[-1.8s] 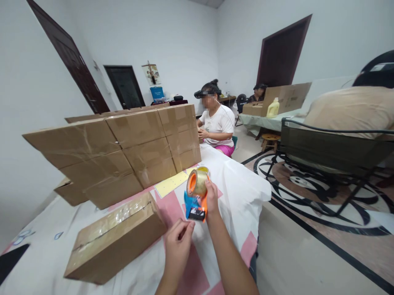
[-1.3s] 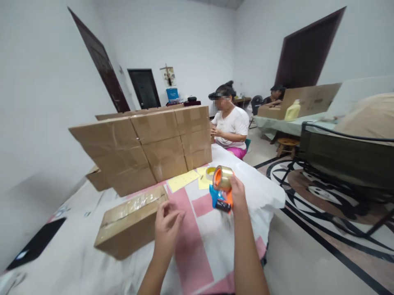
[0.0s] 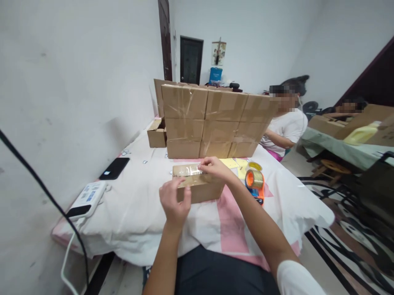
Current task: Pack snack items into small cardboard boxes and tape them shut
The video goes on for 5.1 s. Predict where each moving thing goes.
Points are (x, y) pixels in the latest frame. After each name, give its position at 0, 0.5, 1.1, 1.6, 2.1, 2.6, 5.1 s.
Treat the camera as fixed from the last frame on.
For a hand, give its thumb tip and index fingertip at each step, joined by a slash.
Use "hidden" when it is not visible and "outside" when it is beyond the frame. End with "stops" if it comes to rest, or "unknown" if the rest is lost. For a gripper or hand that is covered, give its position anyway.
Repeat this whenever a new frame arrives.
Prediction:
small cardboard box: (197, 183) (197, 181) (193, 182) (273, 172) (270, 161) (268, 151) (268, 151)
small cardboard box: (157, 134) (157, 134) (157, 134) (157, 134) (157, 134) (159, 130) (198, 175)
left hand: (188, 186)/(185, 178) (201, 188)/(203, 181) (195, 189)/(197, 182) (196, 182)/(195, 180) (171, 160)/(169, 162) (154, 131)/(145, 128) (178, 145)/(182, 144)
right hand: (198, 167)/(200, 172) (206, 162)/(211, 158) (219, 202)/(221, 167) (294, 192)/(316, 177) unknown

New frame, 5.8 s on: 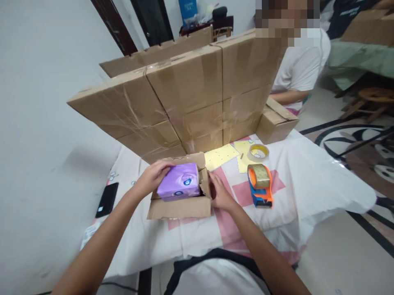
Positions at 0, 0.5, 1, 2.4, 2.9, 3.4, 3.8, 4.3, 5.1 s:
orange and blue tape dispenser: (260, 185) (260, 185) (260, 185) (232, 201) (242, 209) (242, 194) (242, 185) stops
small cardboard box: (182, 192) (180, 190) (183, 186) (179, 187) (179, 187) (179, 187) (182, 183) (171, 191) (341, 165)
purple tissue pack: (179, 182) (187, 185) (187, 185) hidden hidden hidden hidden hidden hidden
left hand: (170, 170)/(175, 168) (155, 178)/(159, 173) (158, 198)/(149, 189) (228, 213)/(230, 223) (225, 224)/(226, 233) (188, 195)/(184, 184) (178, 178)/(174, 173) (171, 197)/(173, 190) (142, 174)/(133, 176)
right hand: (202, 203)/(208, 171) (207, 202)/(207, 175) (204, 173)/(203, 157) (235, 201)/(225, 191) (267, 187)/(255, 191) unknown

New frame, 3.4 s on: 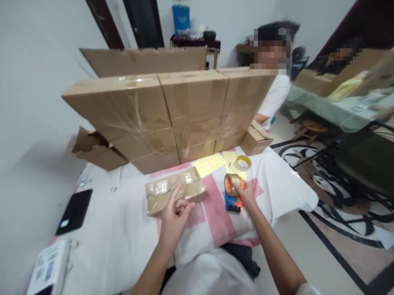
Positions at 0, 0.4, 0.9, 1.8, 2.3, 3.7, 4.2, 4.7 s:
orange and blue tape dispenser: (233, 201) (232, 192) stops
small cardboard box: (174, 191) (177, 191) (166, 199) (301, 177) (264, 146) stops
small cardboard box: (98, 151) (98, 151) (98, 151) (98, 151) (98, 151) (155, 210) (158, 208) (161, 206)
left hand: (189, 203)/(183, 192) (176, 186)/(171, 181) (169, 206)/(170, 199) (146, 182)/(133, 184) (94, 189)/(80, 191) unknown

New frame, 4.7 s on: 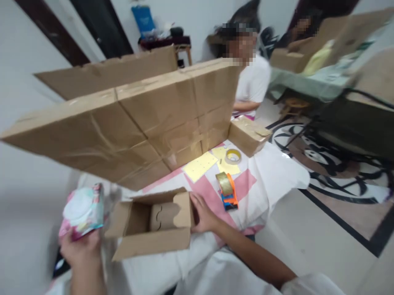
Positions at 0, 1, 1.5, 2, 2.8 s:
small cardboard box: (153, 224) (156, 229) (154, 229) (164, 218) (166, 212)
right hand: (189, 235)/(189, 195) (186, 233)/(188, 196) (188, 233)/(184, 211) (192, 205)/(180, 187) (219, 192)/(220, 194)

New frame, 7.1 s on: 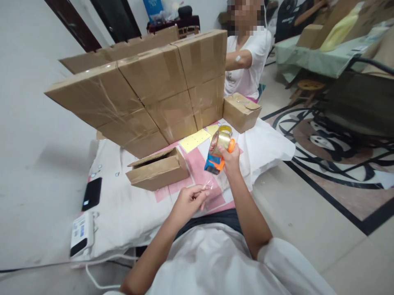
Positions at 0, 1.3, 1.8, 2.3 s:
orange and blue tape dispenser: (219, 152) (207, 153) (212, 161) (213, 160)
right hand: (217, 146)/(218, 142) (209, 142)/(208, 144) (206, 150)/(212, 151) (218, 152)/(219, 151)

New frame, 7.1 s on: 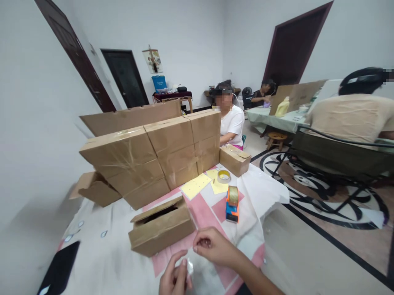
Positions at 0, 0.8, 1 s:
left hand: (184, 259)/(186, 254) (153, 231)/(147, 222) (152, 225)/(153, 212)
right hand: (194, 249)/(191, 251) (205, 218)/(207, 225) (208, 217)/(211, 222)

